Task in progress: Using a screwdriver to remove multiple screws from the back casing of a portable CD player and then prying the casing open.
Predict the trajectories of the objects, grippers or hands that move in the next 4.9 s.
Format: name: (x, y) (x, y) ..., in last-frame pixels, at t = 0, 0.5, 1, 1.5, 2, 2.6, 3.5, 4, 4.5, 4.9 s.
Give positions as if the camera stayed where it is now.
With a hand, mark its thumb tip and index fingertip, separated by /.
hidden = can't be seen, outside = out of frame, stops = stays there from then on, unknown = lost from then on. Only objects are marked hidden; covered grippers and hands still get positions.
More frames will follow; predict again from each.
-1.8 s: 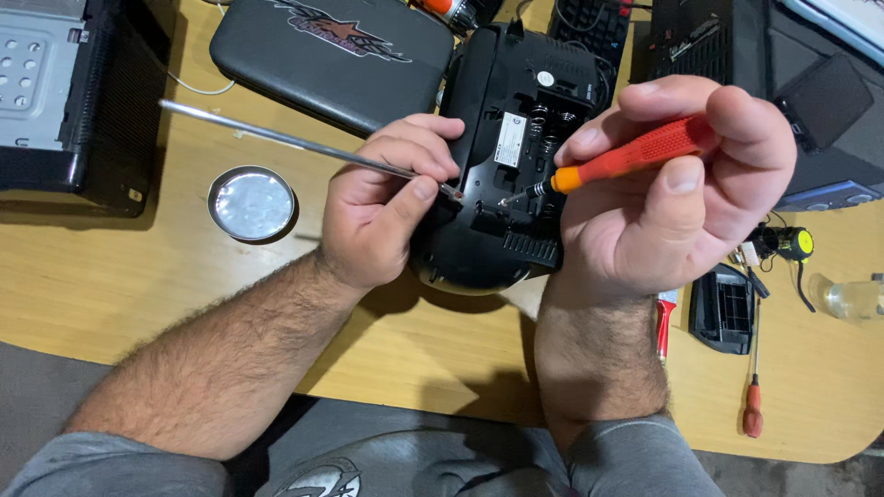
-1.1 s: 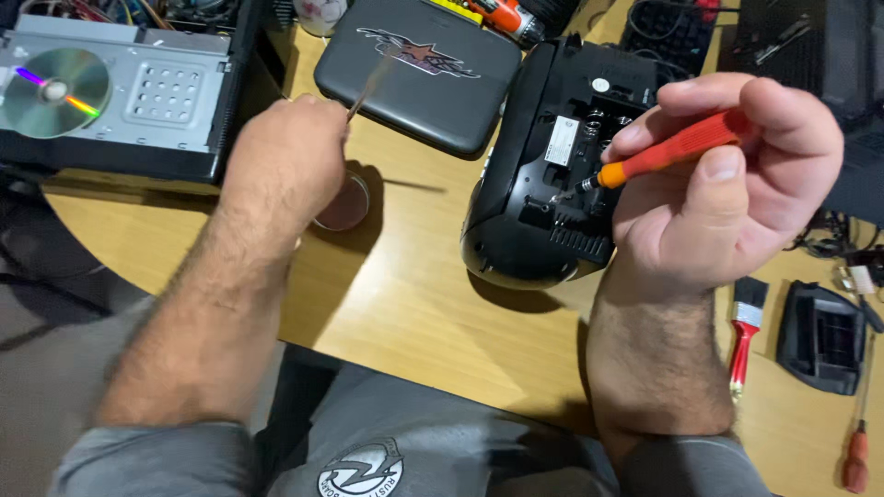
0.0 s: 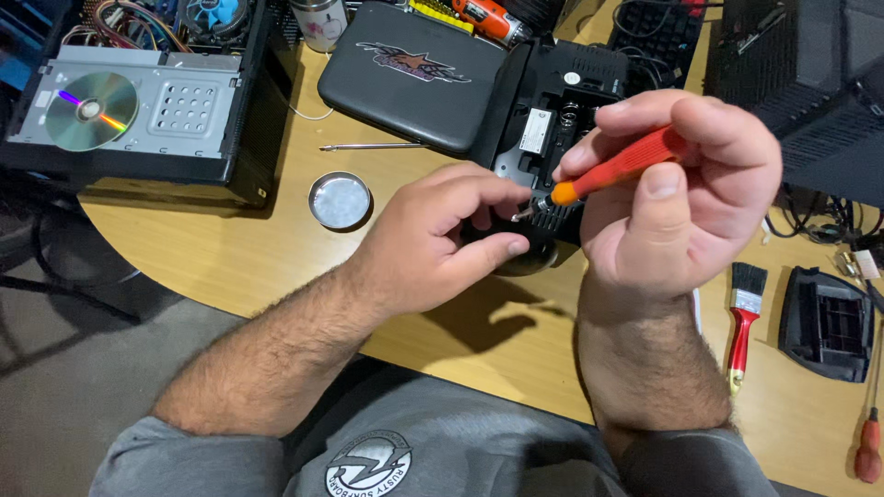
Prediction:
black portable CD player: (544, 149) (544, 149) (544, 149) (544, 149) (551, 153) (558, 180) (585, 268) (585, 238) (550, 303) (553, 297)
short red and orange precision screwdriver: (608, 173) (643, 195) (768, 321) (721, 374) (721, 380) (698, 366) hidden hidden hidden hidden
tiny metal screw: (515, 217) hidden hidden hidden (376, 231) (376, 231) (376, 231) (376, 231) hidden hidden
left hand: (522, 249)/(527, 205) (370, 202)/(375, 192) (338, 213)/(331, 215) (452, 275)/(445, 206) (565, 264)/(544, 190) (504, 282)/(500, 219) (501, 315)/(509, 260) (504, 292)/(502, 153) (464, 357)/(457, 222) (461, 357)/(452, 219)
right hand: (668, 174)/(688, 125) (715, 204)/(725, 156) (825, 322)/(793, 278) (699, 394)/(736, 418) (696, 387)/(712, 402) (673, 383)/(688, 389) (611, 338)/(728, 253) (621, 341)/(736, 237) (597, 410)/(697, 298) (602, 403)/(694, 298)

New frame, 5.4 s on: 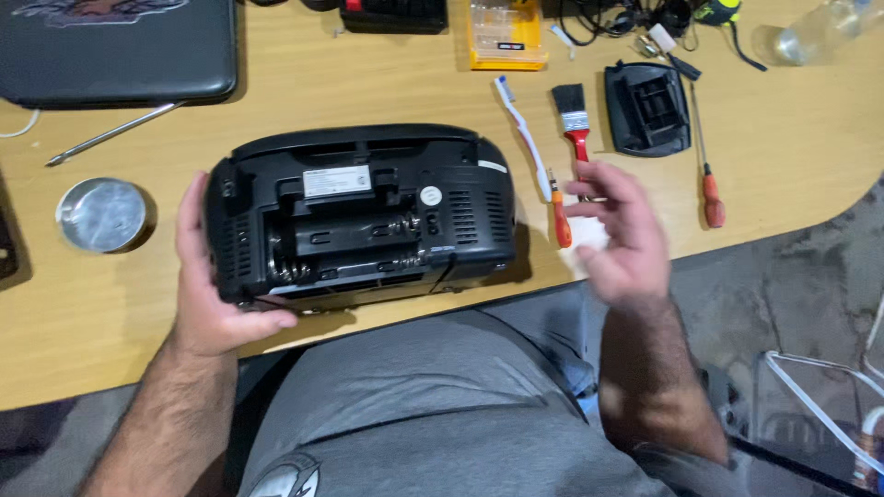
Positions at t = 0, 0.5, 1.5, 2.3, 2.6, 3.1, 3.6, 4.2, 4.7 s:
long screwdriver with red-orange handle: (704, 160) (706, 167) (725, 307) (563, 195) (501, 203) (485, 222) (473, 230) (442, 259) (441, 265)
left hand: (295, 325)/(203, 182) (288, 333)/(209, 192) (292, 324)/(209, 188) (299, 315)/(213, 182) (298, 315)/(212, 180) (297, 316)/(211, 179) (301, 312)/(215, 178) (304, 312)/(214, 177) (309, 313)/(216, 181)
right hand: (584, 256)/(597, 172) (702, 222)/(713, 240) (827, 291)/(766, 287) (685, 180)/(617, 109) (558, 156)/(604, 77) (517, 194)/(565, 100) (573, 198)/(563, 114) (601, 164)/(556, 172) (624, 155)/(551, 164)

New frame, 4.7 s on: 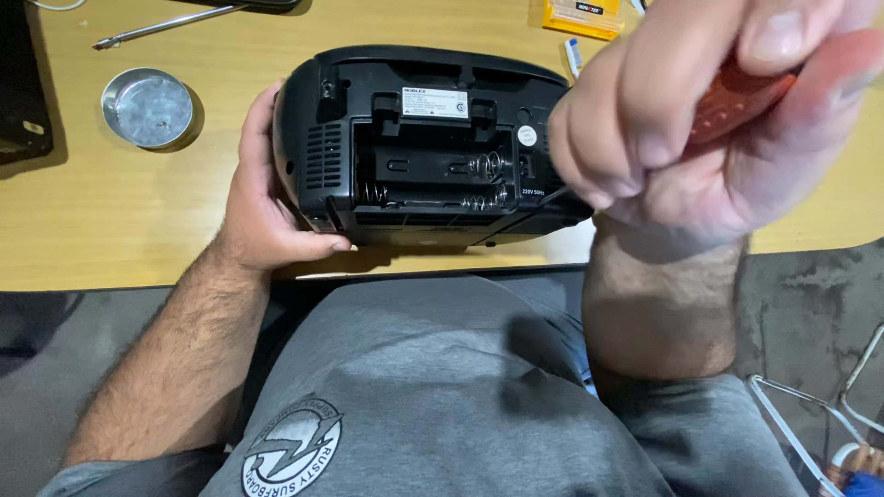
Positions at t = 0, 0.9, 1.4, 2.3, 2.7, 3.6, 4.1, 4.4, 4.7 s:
long screwdriver with red-orange handle: (569, 189) (581, 181) (565, 183) (706, 91) (596, 160) (721, 107) (636, 157) (717, 121) (634, 155)
right hand: (881, 59)/(757, 74) (880, 74)/(773, 60) (849, 48)/(694, 93) (828, 46)/(673, 111) (816, 100)/(765, 56) (802, 100)/(771, 101) (810, 139)/(772, 76) (812, 105)/(788, 105) (780, 159)/(778, 70)

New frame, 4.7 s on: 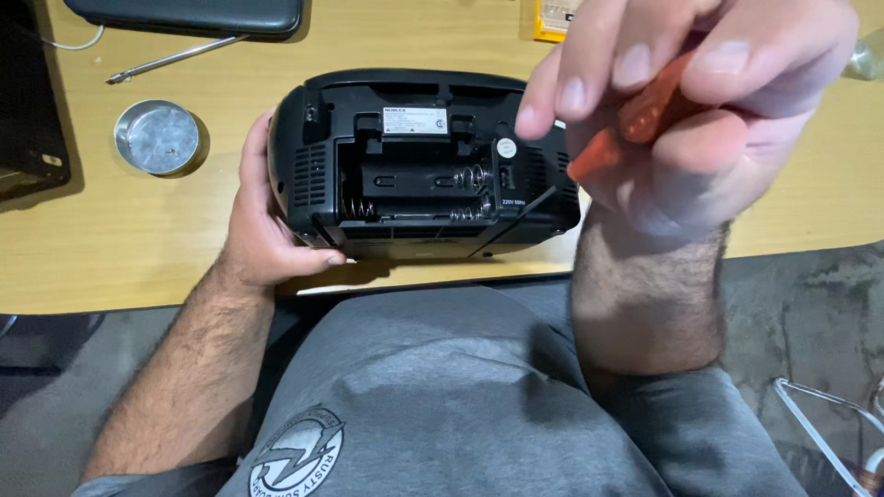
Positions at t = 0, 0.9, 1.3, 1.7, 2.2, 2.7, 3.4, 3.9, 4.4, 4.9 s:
right hand: (713, 165)/(703, 83) (782, 152)/(735, 78) (692, 176)/(712, 78) (751, 96)/(739, 42) (746, 102)/(743, 25) (706, 128)/(713, 43) (740, 123)/(733, 63) (723, 149)/(733, 59) (725, 146)/(726, 71) (738, 154)/(727, 69)

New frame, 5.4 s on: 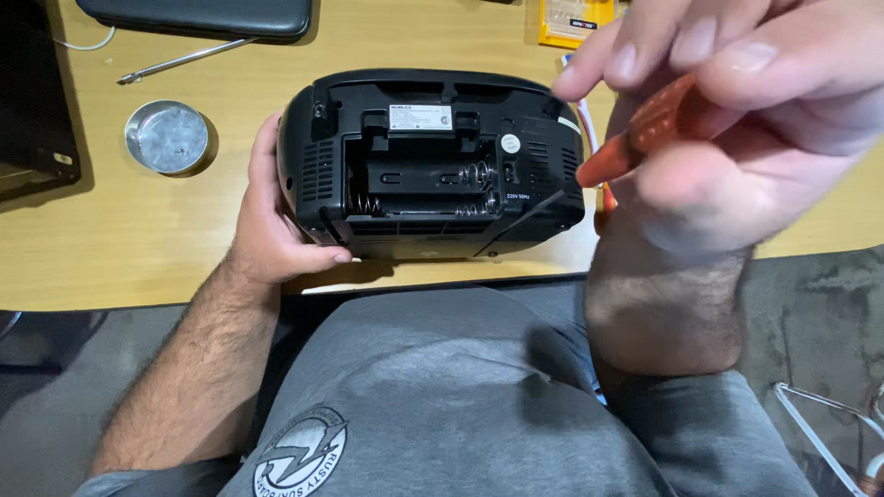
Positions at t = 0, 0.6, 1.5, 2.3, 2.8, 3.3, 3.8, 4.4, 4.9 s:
long screwdriver with red-orange handle: (590, 173) (586, 154) (574, 162) (594, 165) (586, 154) (583, 156) (597, 172) (586, 178) (581, 187)
left hand: (347, 262)/(284, 116) (331, 265)/(234, 115) outside outside/(444, 462) (342, 241)/(286, 159) (351, 235)/(289, 162) (367, 253)/(307, 196) (373, 253)/(318, 196) (375, 249)/(316, 194)
right hand: (702, 171)/(737, 79) (724, 98)/(721, 21) (705, 108)/(674, 42) (743, 157)/(725, 29) (684, 120)/(699, 20) (683, 108)/(724, 15) (739, 132)/(778, 19) (707, 141)/(754, 48) (677, 182)/(743, 93)

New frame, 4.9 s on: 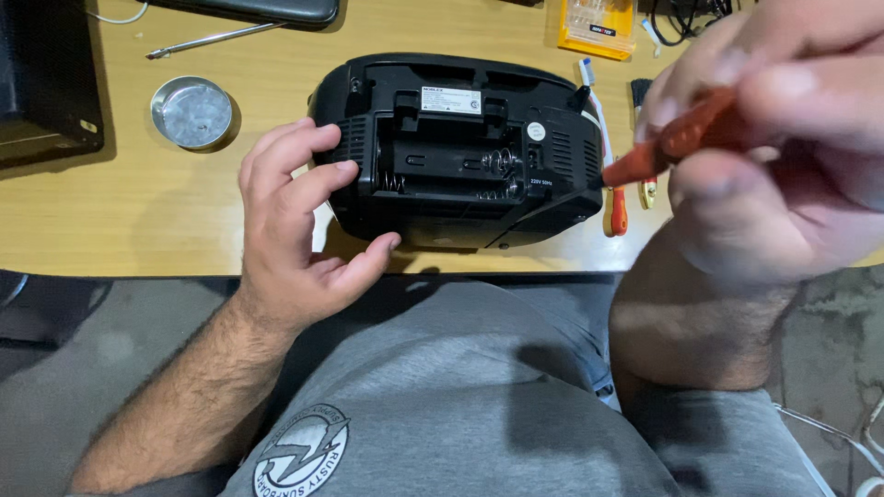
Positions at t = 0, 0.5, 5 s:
long screwdriver with red-orange handle: (615, 173) (614, 154) (665, 235)
left hand: (396, 234)/(347, 175) (393, 234)/(347, 175) (331, 243)/(279, 179)
right hand: (707, 172)/(781, 84) (771, 123)/(792, 35) (755, 163)/(754, 178)

